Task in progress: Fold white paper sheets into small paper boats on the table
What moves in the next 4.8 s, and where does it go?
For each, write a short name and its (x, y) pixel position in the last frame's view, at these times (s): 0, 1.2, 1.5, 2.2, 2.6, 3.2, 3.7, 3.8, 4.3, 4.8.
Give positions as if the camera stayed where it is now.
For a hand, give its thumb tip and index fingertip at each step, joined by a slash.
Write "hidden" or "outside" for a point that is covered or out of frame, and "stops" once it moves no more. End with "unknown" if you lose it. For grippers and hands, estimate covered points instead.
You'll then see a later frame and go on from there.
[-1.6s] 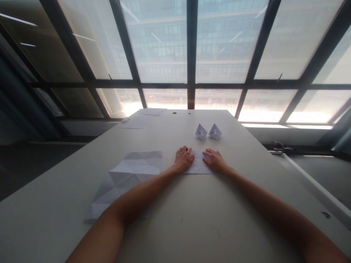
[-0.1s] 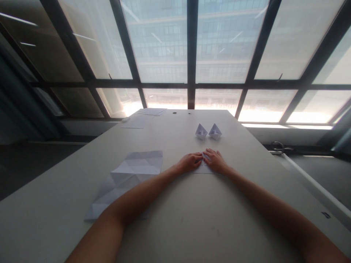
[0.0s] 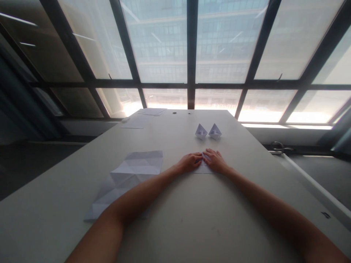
left hand: (200, 162)/(207, 159) (201, 162)/(206, 159) (201, 162)/(207, 160) (201, 162)/(207, 160) (201, 162)/(207, 160) (201, 162)/(204, 154) stops

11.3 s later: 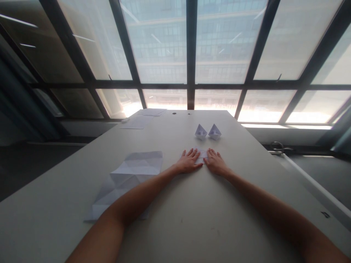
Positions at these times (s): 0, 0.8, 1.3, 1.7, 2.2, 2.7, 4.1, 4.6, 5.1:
right hand: (204, 159)/(207, 151) (203, 160)/(201, 151) stops

